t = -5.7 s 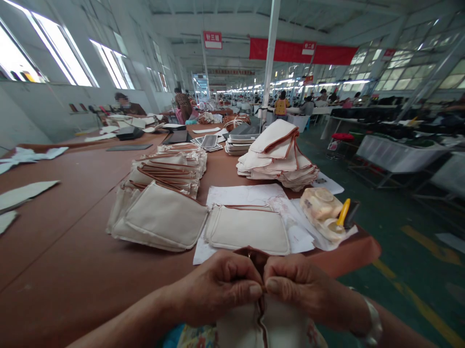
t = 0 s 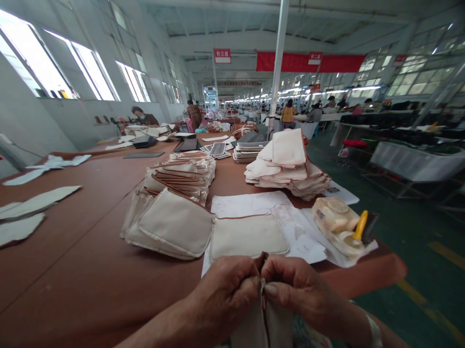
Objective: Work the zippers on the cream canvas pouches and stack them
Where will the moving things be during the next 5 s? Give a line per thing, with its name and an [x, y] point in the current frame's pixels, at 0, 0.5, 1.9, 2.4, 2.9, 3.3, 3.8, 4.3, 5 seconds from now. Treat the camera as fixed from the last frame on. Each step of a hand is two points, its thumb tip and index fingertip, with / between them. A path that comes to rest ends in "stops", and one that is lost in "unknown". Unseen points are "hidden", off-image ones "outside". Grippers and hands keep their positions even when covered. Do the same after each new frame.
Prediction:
cream canvas pouch with brown zipper: [262, 317] [265, 316] [264, 319] [268, 320] [263, 321] [266, 323] [266, 331] [267, 339] [277, 332]
left hand: [256, 280]/[252, 299] [253, 283]/[257, 287] [250, 281]/[259, 285] [253, 291]/[259, 298] [250, 285]/[251, 291] [266, 297]/[256, 313] [273, 312]/[260, 316] [280, 306]/[262, 323] [277, 303]/[256, 316]
right hand: [265, 290]/[268, 296] [266, 284]/[269, 294] [264, 284]/[266, 289] [263, 293]/[265, 293] [264, 293]/[267, 297] [267, 288]/[271, 296] [273, 298]/[271, 299] [278, 318]/[278, 321] [281, 303]/[294, 319]

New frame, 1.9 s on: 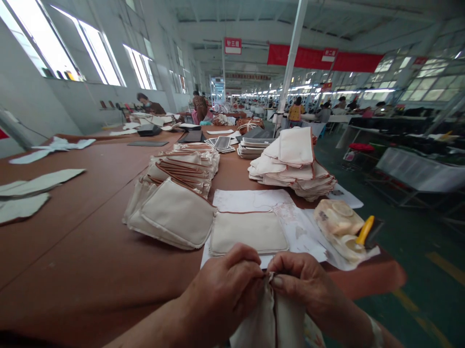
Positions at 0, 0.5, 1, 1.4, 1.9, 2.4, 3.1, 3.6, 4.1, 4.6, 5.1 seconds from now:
cream canvas pouch with brown zipper: [270, 317] [273, 318] [267, 318] [270, 321] [272, 329] [271, 336] [286, 331] [286, 323] [274, 319] [280, 317] [270, 317]
left hand: [256, 277]/[266, 282] [257, 287]/[263, 294] [254, 280]/[255, 287] [271, 294]/[260, 309] [278, 310]/[265, 313] [288, 305]/[267, 320] [287, 303]/[262, 313] [289, 304]/[268, 307] [284, 289]/[265, 308] [255, 311]/[226, 304] [217, 322]/[232, 297]
right hand: [271, 281]/[271, 286] [268, 290]/[270, 290] [268, 290]/[271, 294] [272, 285]/[275, 294] [280, 296]/[278, 297] [282, 316]/[281, 319] [291, 303]/[302, 319] [292, 291]/[299, 307] [287, 297]/[293, 304] [302, 262]/[299, 275] [313, 283]/[319, 295]

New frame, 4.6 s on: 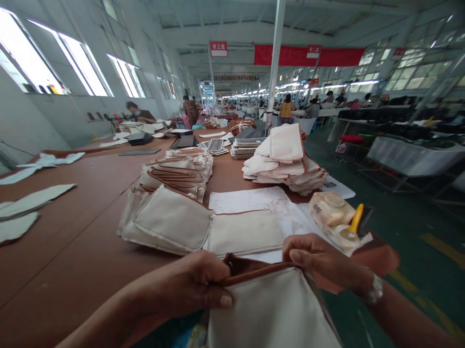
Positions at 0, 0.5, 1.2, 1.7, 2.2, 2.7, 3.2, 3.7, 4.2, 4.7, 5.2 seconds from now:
cream canvas pouch with brown zipper: [269, 311] [260, 313] [255, 326] [267, 317] [268, 315] [271, 317] [271, 321] [271, 328] [275, 333] [270, 328] [262, 331]
left hand: [243, 307]/[217, 304] [206, 322]/[224, 297] [267, 309]/[256, 290] [260, 282]/[260, 289] [271, 282]/[258, 285] [265, 284]/[262, 294] [263, 292]/[263, 300] [278, 292]/[262, 307] [278, 299]/[266, 314] [274, 296]/[267, 314] [267, 298]/[266, 305]
right hand: [290, 256]/[288, 269] [300, 275]/[308, 286] [264, 291]/[267, 296] [271, 273]/[272, 284] [268, 273]/[275, 287] [268, 279]/[273, 282] [274, 289]/[274, 293] [286, 307]/[279, 303] [283, 300]/[296, 320] [284, 271]/[285, 291] [287, 309]/[273, 303]

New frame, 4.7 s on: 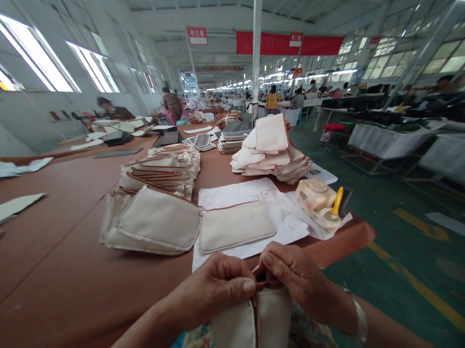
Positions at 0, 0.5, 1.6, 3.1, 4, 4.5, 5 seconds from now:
cream canvas pouch with brown zipper: [254, 315] [246, 319] [241, 319] [258, 329] [233, 217] [226, 187] [262, 131]
left hand: [256, 284]/[252, 302] [250, 287]/[252, 293] [245, 287]/[238, 303] [256, 286]/[251, 306] unknown
right hand: [266, 259]/[269, 277] [270, 294]/[257, 291] [284, 277]/[275, 288] [266, 298]/[280, 310] [259, 265]/[250, 245] [243, 152]/[243, 159] [259, 205]/[262, 207]

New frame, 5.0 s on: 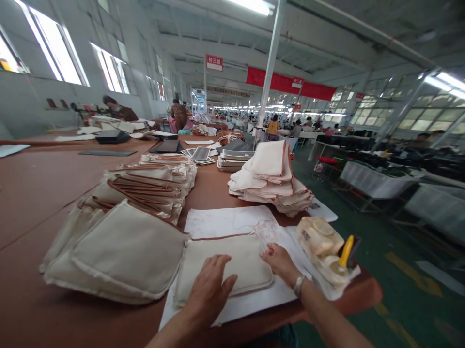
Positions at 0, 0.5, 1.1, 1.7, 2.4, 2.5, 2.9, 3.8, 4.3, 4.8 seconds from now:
cream canvas pouch with brown zipper: [225, 268] [235, 270] [248, 347] outside outside outside outside outside outside outside
left hand: [232, 276]/[233, 262] [249, 240]/[244, 242] outside unknown
right hand: [262, 246]/[264, 249] [262, 258]/[260, 261] [263, 258]/[258, 256] outside outside outside outside outside outside outside

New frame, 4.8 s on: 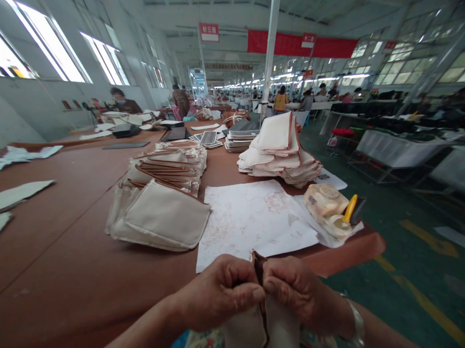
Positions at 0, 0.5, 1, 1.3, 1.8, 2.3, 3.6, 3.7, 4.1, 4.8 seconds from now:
cream canvas pouch with brown zipper: [262, 319] [261, 319] [268, 322] [276, 324] [263, 329] [272, 309] [255, 320] [249, 321] [253, 317] [264, 311]
left hand: [269, 295]/[249, 308] [244, 295]/[247, 288] [243, 294]/[246, 302] [246, 300]/[253, 305] [264, 293]/[243, 311] [238, 297]/[212, 293] [254, 299]/[239, 287] [259, 298]/[248, 290] [267, 296]/[257, 291] [269, 279]/[262, 291]
right hand: [267, 282]/[277, 300] [268, 284]/[266, 302] [268, 287]/[264, 304] [265, 290]/[263, 300] [267, 291]/[274, 303] [294, 263]/[301, 281] [272, 292]/[285, 293] [272, 290]/[275, 288] [267, 283]/[263, 287] [269, 260]/[270, 276]

